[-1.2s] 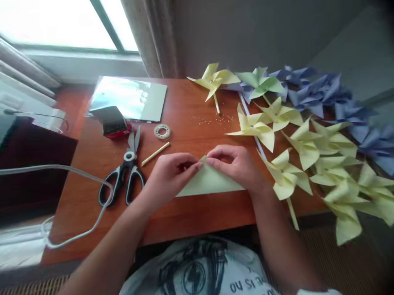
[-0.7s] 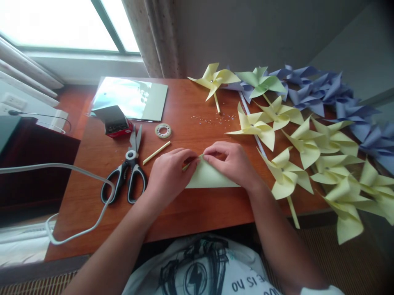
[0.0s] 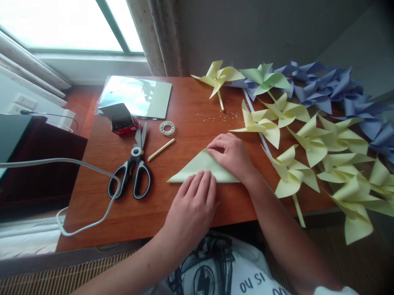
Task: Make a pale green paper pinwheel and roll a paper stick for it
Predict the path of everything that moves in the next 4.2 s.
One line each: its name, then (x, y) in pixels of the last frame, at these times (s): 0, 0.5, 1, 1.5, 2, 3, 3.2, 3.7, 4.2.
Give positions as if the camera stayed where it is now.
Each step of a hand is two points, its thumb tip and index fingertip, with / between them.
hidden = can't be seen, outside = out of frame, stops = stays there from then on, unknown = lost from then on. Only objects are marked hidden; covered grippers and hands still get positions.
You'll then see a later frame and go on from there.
left hand: (215, 198)/(215, 178) (230, 225)/(214, 181) (232, 231)/(214, 182) (231, 229)/(216, 180) (228, 226)/(219, 183) (182, 228)/(172, 184) (180, 221)/(170, 182) (225, 228)/(215, 187) (220, 224)/(212, 187)
right hand: (209, 149)/(207, 152) (208, 150)/(208, 149) (215, 178)/(215, 182) (245, 184)/(243, 189) (230, 201)/(215, 181) (239, 203)/(234, 183) (238, 203)/(234, 184) (238, 203)/(233, 185) (231, 192)/(233, 172)

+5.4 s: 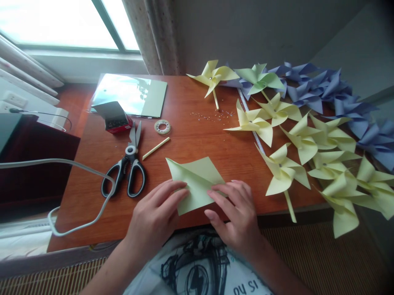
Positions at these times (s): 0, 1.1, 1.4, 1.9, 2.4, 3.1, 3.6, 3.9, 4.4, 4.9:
pale green paper sheet: (197, 182) (195, 173) (197, 174) (199, 174) (200, 170) (205, 171) (206, 180) (204, 183) (203, 183) (202, 185)
left hand: (171, 202)/(188, 194) (185, 195)/(194, 183) (188, 196)/(197, 189) (184, 187)/(188, 172) (217, 217)/(212, 184) (222, 216)/(219, 185) (220, 217)/(221, 187) (198, 182)/(202, 165) (202, 176)/(201, 177) (202, 174)/(202, 177)
right hand: (210, 207)/(207, 194) (207, 187)/(196, 179) (207, 211)/(200, 182) (219, 181)/(214, 172) (219, 176)/(212, 168) (222, 156)/(220, 152) (210, 163)/(206, 159) (208, 166)/(204, 158) (206, 166)/(206, 169) (203, 167)/(204, 170)

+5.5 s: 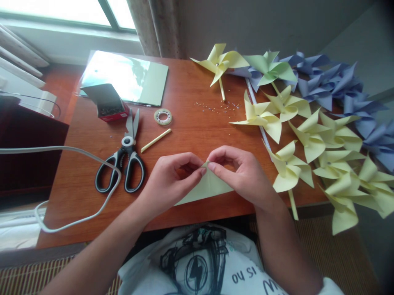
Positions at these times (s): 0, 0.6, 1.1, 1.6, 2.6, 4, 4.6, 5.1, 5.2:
pale green paper sheet: (207, 185) (207, 185) (207, 186) (208, 185) (206, 174) (198, 160) stops
left hand: (207, 173)/(205, 175) (207, 173)/(207, 174) (208, 177)/(208, 174) (207, 172)/(204, 176) (198, 159)/(197, 158) (217, 200)/(213, 170) (218, 201)/(213, 170) (223, 220)/(211, 171) (223, 225)/(211, 172)
right hand: (209, 165)/(209, 167) (208, 164)/(209, 166) (209, 164)/(209, 166) (213, 162)/(212, 168) (208, 153)/(205, 158) (207, 139)/(205, 143) (205, 140)/(205, 142) stops

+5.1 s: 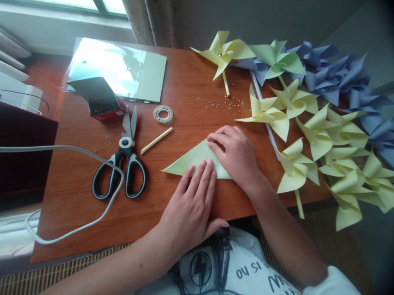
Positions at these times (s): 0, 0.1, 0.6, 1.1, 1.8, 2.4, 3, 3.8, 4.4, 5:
pale green paper sheet: (203, 160) (203, 160) (205, 159) (206, 160) (207, 159) (209, 163) (208, 160) (214, 167) (234, 162) (225, 147)
left hand: (231, 223)/(217, 172) (231, 229)/(217, 173) (230, 229)/(220, 174) (229, 228)/(223, 175) (226, 231)/(223, 177) (186, 220)/(167, 169) (223, 224)/(212, 178) (202, 189)/(210, 174) (225, 162)/(227, 155) (219, 153)/(223, 155)
right hand: (210, 141)/(207, 143) (210, 141)/(207, 142) (225, 152)/(219, 139) (248, 180)/(241, 158) (230, 202)/(227, 179) (228, 203)/(228, 179) (232, 187)/(231, 168) (243, 177)/(241, 165) (271, 177)/(261, 137) (240, 150)/(238, 142)

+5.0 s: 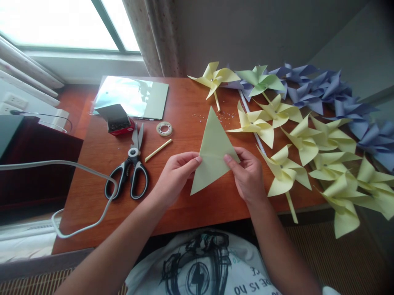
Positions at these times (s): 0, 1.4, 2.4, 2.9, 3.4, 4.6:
pale green paper sheet: (213, 154) (214, 153) (209, 171) (215, 170) (216, 170) (219, 168)
left hand: (206, 158)/(211, 160) (205, 159)/(209, 161) (208, 163)/(208, 162) (212, 168)/(210, 166) (213, 173)/(212, 167) (208, 163)/(207, 165)
right hand: (226, 156)/(225, 150) (223, 159)/(223, 154) (230, 163)/(223, 159) (238, 165)/(229, 156) (225, 163)/(224, 157) (231, 161)/(235, 158)

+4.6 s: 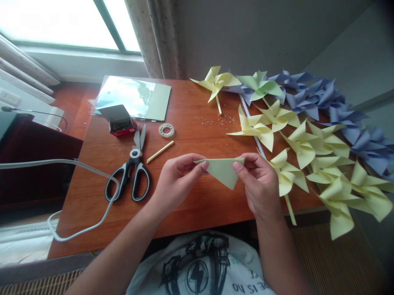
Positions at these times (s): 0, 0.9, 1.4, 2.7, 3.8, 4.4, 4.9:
pale green paper sheet: (223, 170) (225, 172) (227, 181) (232, 178) (219, 181) (212, 173) (218, 161)
left hand: (212, 165)/(211, 168) (213, 168)/(212, 171) (220, 181)/(218, 183) (215, 180)/(219, 183) (213, 173)/(211, 175) (203, 164)/(202, 166) (202, 159)/(199, 161)
right hand: (234, 164)/(238, 161) (233, 165)/(235, 164) (225, 176)/(226, 176) (238, 178)/(239, 179) (228, 170)/(229, 177) (227, 175)/(234, 184) (236, 168)/(236, 176)

